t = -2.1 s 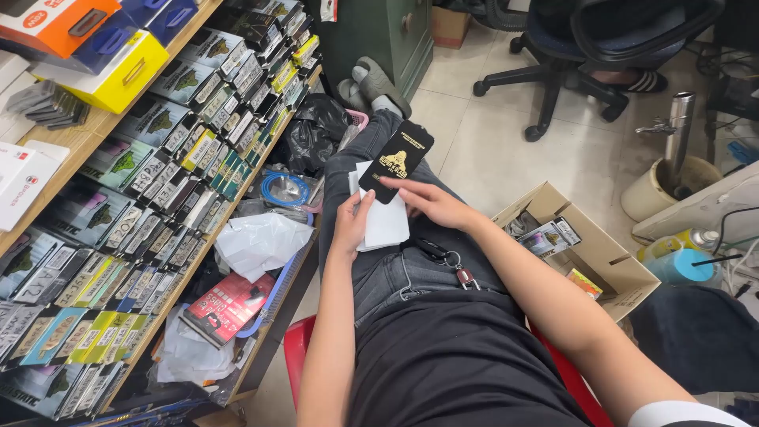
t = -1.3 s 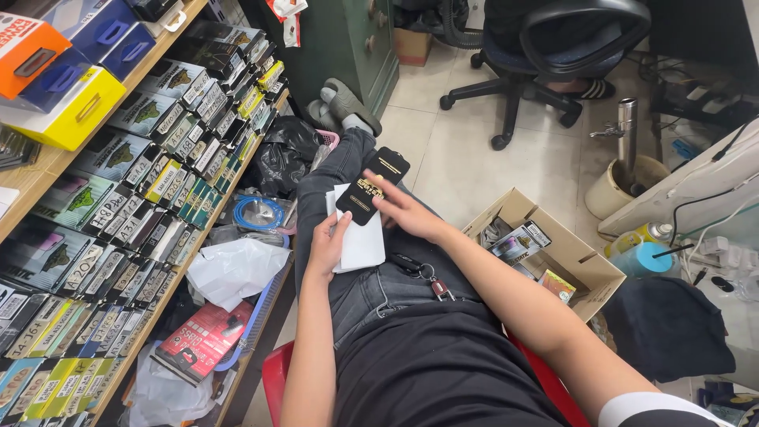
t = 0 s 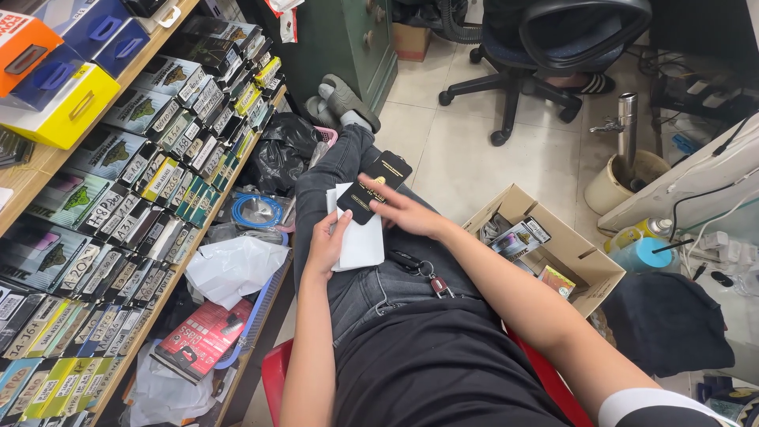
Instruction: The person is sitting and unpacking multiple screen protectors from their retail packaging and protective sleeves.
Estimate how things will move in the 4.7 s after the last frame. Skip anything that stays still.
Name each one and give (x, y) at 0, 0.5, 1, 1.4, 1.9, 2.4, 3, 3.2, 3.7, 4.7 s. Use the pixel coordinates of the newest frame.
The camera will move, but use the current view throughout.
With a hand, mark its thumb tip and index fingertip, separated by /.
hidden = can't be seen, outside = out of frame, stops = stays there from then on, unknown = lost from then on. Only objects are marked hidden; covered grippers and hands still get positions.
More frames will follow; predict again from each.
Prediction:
black screen protector with gold logo: (374, 187) (376, 187) (377, 185) (377, 189) (380, 188) (375, 189) (368, 183) (370, 181) (374, 187) (384, 174)
stack of white sleeves: (332, 200) (333, 200) (333, 200) (334, 201) (335, 200) (334, 201) (328, 201) (328, 202) (339, 224) (343, 203)
right hand: (368, 203)/(358, 176) (376, 189)/(372, 161) (363, 219)/(345, 203) (384, 182)/(386, 154) (364, 223)/(347, 209) (389, 176)/(397, 147) (387, 180)/(399, 152) (390, 174)/(396, 163) (379, 190)/(377, 192) (393, 176)/(390, 181)

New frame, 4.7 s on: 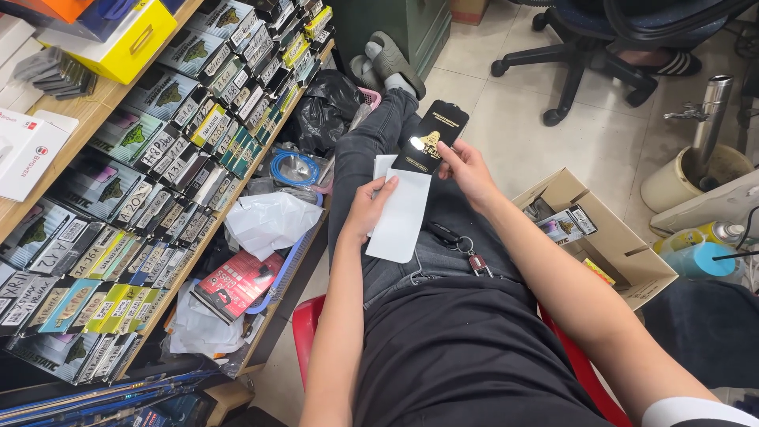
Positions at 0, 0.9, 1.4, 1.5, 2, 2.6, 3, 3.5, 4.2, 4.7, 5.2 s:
black screen protector with gold logo: (431, 141) (420, 155) (417, 161) (416, 163) (411, 159) (409, 164) hidden hidden hidden hidden hidden
white protective sleeve: (398, 216) (398, 217) (397, 218) (397, 218) (396, 215) (395, 211) (396, 210) (499, 130) (557, 243) (542, 235) (527, 234)
stack of white sleeves: (384, 168) (384, 169) (383, 169) (383, 169) (380, 168) (382, 162) (384, 161) (395, 200) (398, 200) (399, 199) (393, 194)
left hand: (401, 179)/(403, 183) (405, 181)/(407, 186) (406, 180)/(407, 184) (407, 180)/(407, 184) (403, 179)/(404, 184) (393, 173)/(397, 181) (391, 173)/(396, 180) (391, 178)/(406, 189) (395, 181)/(407, 187) (396, 181)/(410, 186) (391, 189)/(393, 167)
right hand: (440, 145)/(435, 150) (437, 150)/(446, 122) (432, 156)/(440, 125) (431, 157)/(438, 127) (422, 169)/(421, 144) (414, 182)/(407, 161) (412, 183)/(406, 171) (525, 124)/(525, 118) (574, 252)/(576, 250) (555, 240)/(572, 234) (453, 134)/(445, 132)

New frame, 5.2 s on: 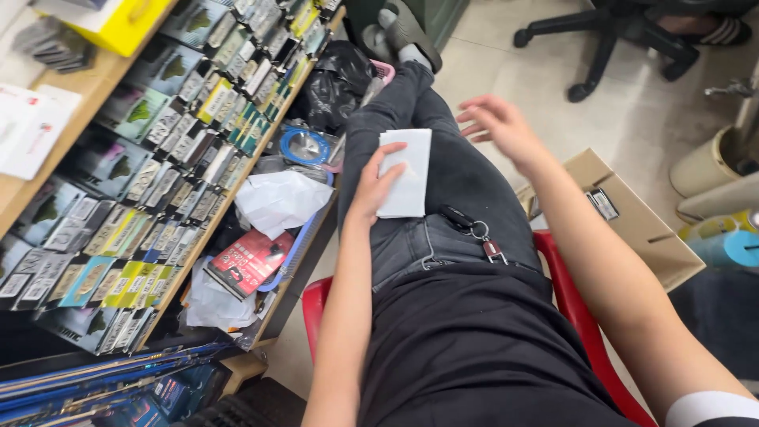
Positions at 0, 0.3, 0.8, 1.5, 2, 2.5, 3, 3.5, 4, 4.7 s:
stack of white sleeves: (404, 173) (394, 163) (394, 149) (394, 147) (394, 148) (395, 148) (397, 190) (403, 198) stops
white protective sleeve: hidden (417, 175) (420, 173) (421, 175) (424, 175) (425, 175) (417, 168) (406, 163) (396, 146) (398, 147)
black screen protector with gold logo: hidden hidden hidden hidden hidden (453, 121) (466, 117) (437, 136) stops
left hand: (403, 169)/(405, 145) (416, 166)/(407, 139) (418, 167)/(416, 158) (424, 173)/(420, 163) (427, 174)/(422, 166) (428, 172)/(423, 164) (419, 161)/(417, 158) (414, 161)/(412, 156) stops
right hand: (470, 109)/(461, 107) (434, 146)/(435, 130) (449, 129)/(445, 139) (440, 137)/(442, 146) (444, 128)/(446, 137) (451, 123)/(456, 140) (486, 95)/(485, 116) (451, 123)/(462, 88) (421, 157)/(405, 140) (418, 166)/(401, 151)

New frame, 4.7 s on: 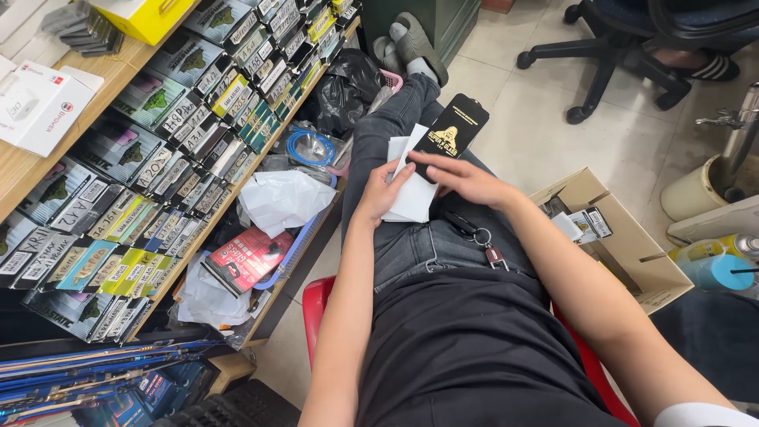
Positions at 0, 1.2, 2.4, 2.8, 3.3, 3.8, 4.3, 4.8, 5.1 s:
black screen protector with gold logo: (447, 139) (439, 134) (448, 140) (448, 143) (435, 129) (438, 131) (434, 129) (444, 138) (447, 138)
right hand: (428, 170)/(411, 155) (463, 136)/(465, 104) (438, 161)/(421, 147) (463, 135)/(469, 103) (436, 170)/(419, 167) (448, 153)/(442, 121) (443, 149)/(432, 131) (430, 175)/(422, 136) (433, 164)/(418, 150)

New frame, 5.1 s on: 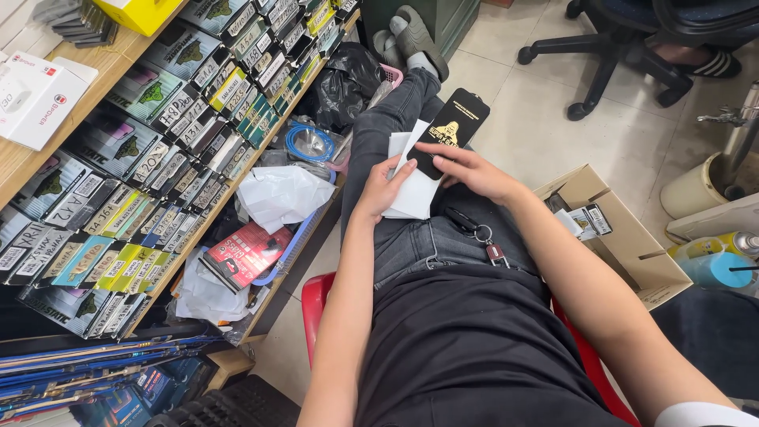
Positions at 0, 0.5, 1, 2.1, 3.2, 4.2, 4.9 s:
right hand: (433, 160)/(418, 145) (451, 138)/(453, 105) (451, 140)/(449, 111) (467, 128)/(475, 97) (457, 137)/(465, 100) (441, 161)/(428, 137) (464, 130)/(471, 99)

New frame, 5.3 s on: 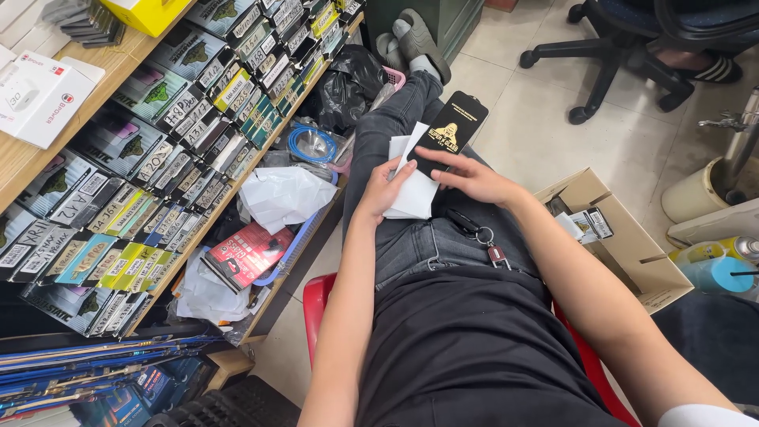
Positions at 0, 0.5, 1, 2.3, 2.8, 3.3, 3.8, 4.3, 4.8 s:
stack of white sleeves: (410, 198) (410, 205) (410, 199) (410, 199) (409, 190) (408, 198) (411, 200) (409, 200) (397, 177)
white protective sleeve: (409, 149) (414, 158) (411, 149) (408, 150) (402, 143) (407, 149) (412, 150) (411, 154) (419, 199)
right hand: (427, 174)/(412, 150) (467, 128)/(477, 96) (427, 184)/(411, 157) (469, 127)/(468, 102) (436, 182)/(417, 167) (457, 136)/(457, 109) (432, 177)/(418, 151) (469, 130)/(490, 106) (442, 154)/(442, 152)

